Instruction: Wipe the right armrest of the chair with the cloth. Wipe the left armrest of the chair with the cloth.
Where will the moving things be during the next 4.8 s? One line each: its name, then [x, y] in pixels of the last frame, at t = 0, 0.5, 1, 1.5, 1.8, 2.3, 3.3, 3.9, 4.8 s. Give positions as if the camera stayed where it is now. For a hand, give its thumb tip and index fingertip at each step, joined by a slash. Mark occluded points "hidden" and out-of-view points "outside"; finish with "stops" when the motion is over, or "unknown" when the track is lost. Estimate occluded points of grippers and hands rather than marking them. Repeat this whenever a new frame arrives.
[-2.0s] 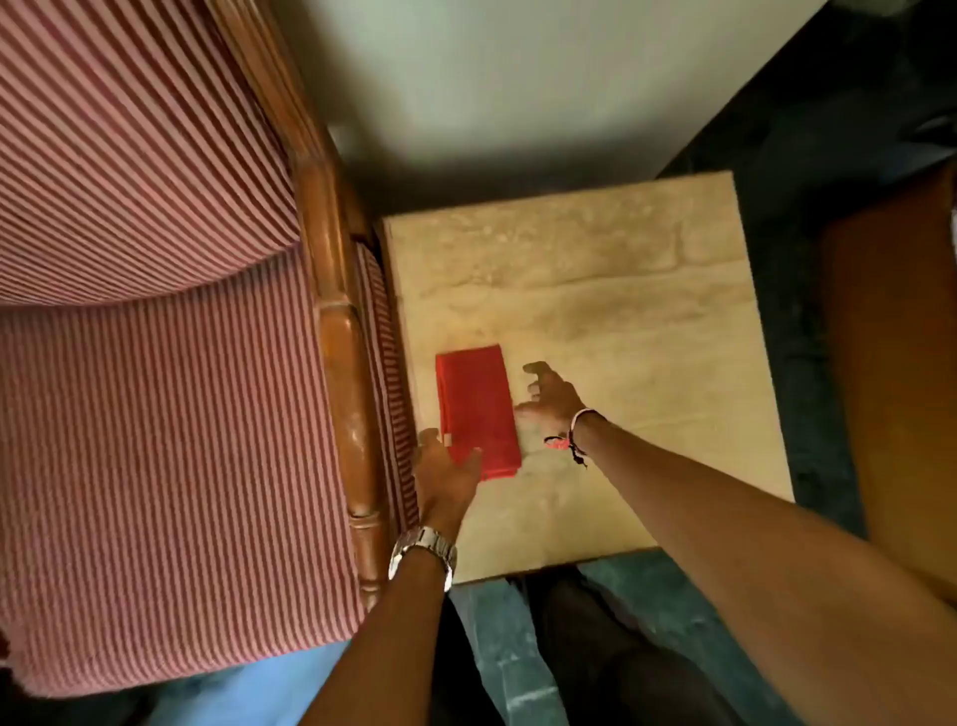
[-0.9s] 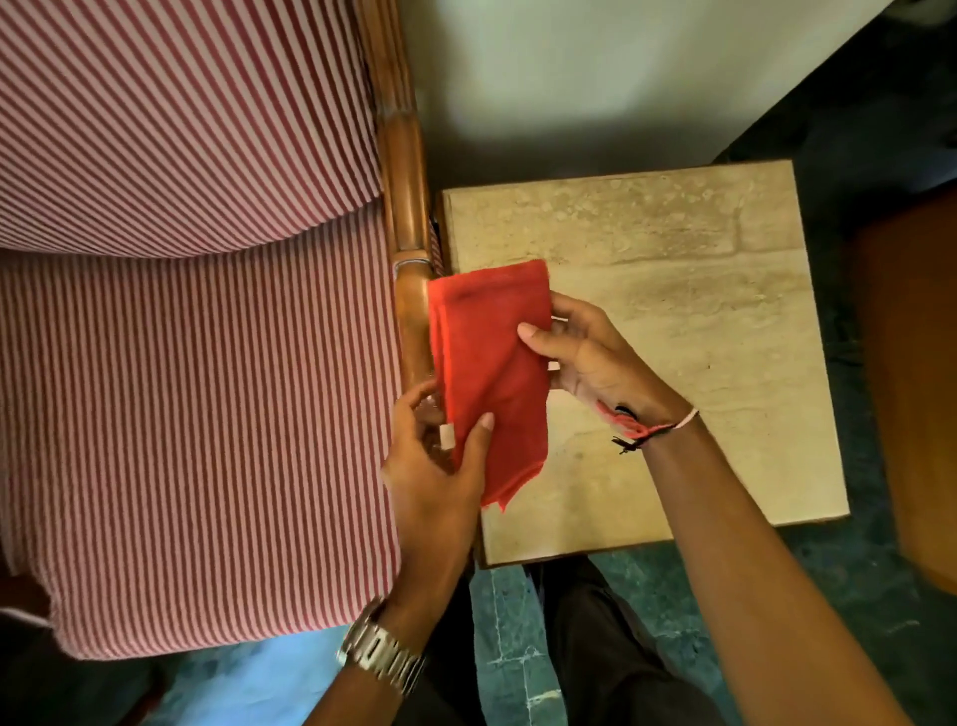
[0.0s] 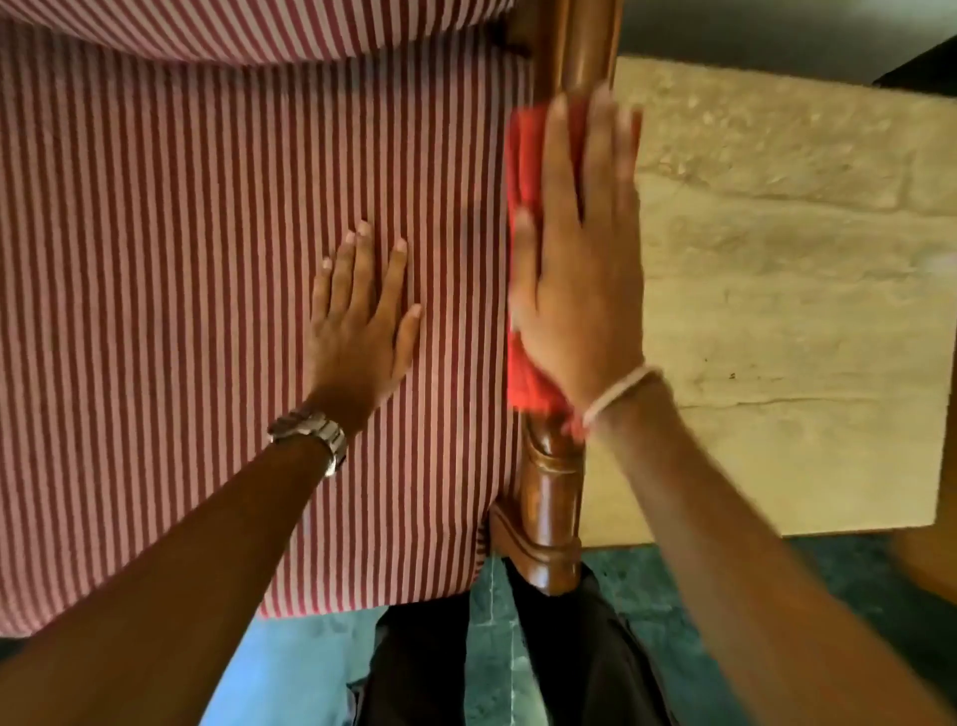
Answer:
folded red cloth: [568, 257] [556, 337] [557, 288] [562, 218] [558, 410] [560, 372] [567, 301] [576, 399] [484, 251]
left hand: [411, 302]/[387, 241] [405, 304]/[385, 243] [404, 303]/[386, 241] [403, 304]/[385, 242] [403, 306]/[383, 243] [403, 307]/[385, 244] [401, 310]/[382, 248] [431, 291]/[429, 287] [448, 201]/[409, 218]
right hand: [532, 194]/[574, 106] [523, 303]/[555, 214] [515, 246]/[549, 147] [519, 178]/[552, 72] [508, 381]/[556, 298] [513, 335]/[560, 248] [517, 260]/[565, 152] [586, 334]/[638, 257] [553, 63]/[565, 95]

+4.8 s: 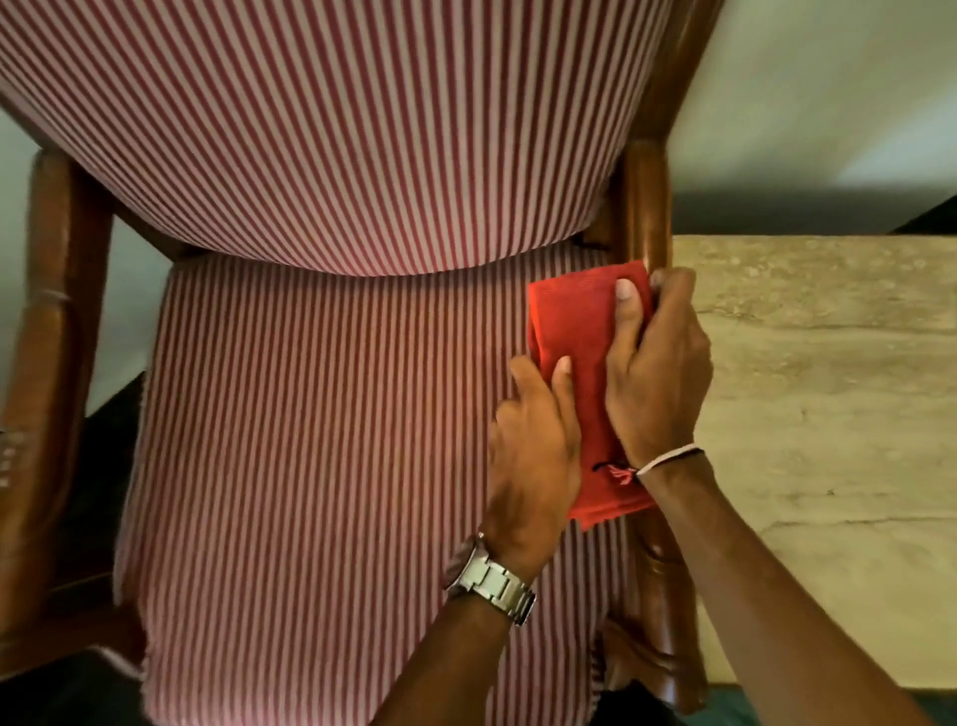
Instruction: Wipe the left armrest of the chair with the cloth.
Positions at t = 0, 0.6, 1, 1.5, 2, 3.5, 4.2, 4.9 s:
folded red cloth: [595, 392] outside outside [24, 354] [24, 370] [18, 364] [18, 348] [1, 483]
left hand: [569, 362]/[534, 370] outside outside [59, 343]/[31, 289] [83, 379]/[64, 309] [69, 359]/[30, 291] [72, 359]/[32, 285] [70, 486]/[45, 414]
right hand: [635, 281]/[642, 292] [37, 300]/[53, 319] [107, 361]/[149, 340] [270, 460]/[291, 408] [271, 456]/[294, 406] [271, 456]/[296, 407] [268, 455]/[290, 405] [268, 461]/[295, 413]

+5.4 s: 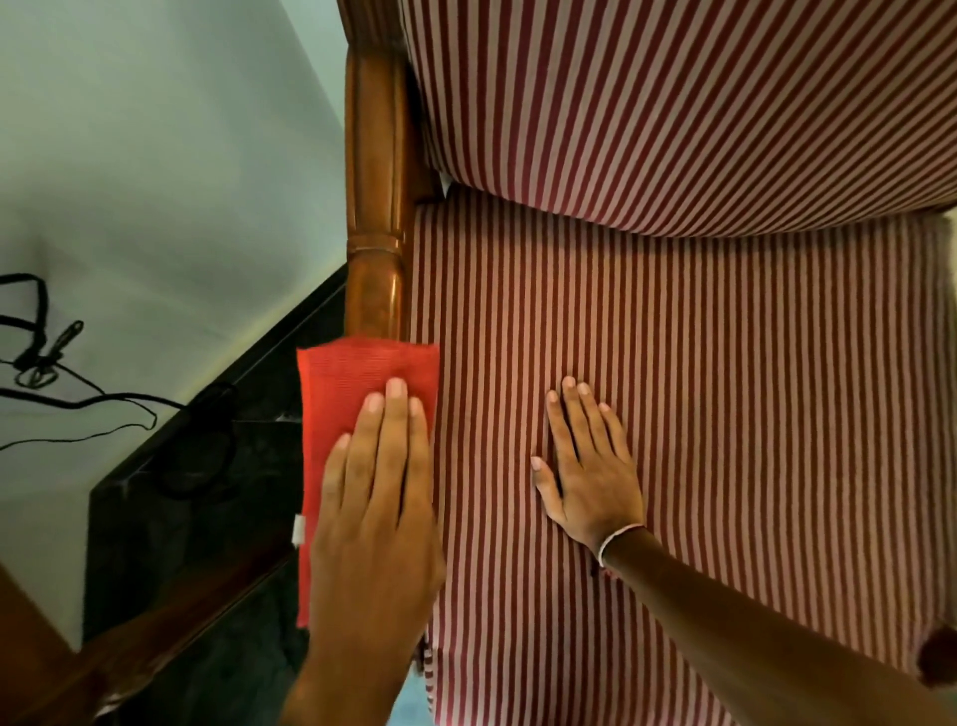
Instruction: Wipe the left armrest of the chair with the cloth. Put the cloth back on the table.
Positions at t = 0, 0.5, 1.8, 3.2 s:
folded red cloth: [366, 484] [357, 366] outside outside
left hand: [426, 489]/[403, 405] [403, 419]/[378, 344] outside outside
right hand: [540, 450]/[561, 394] [521, 441]/[541, 392] outside outside

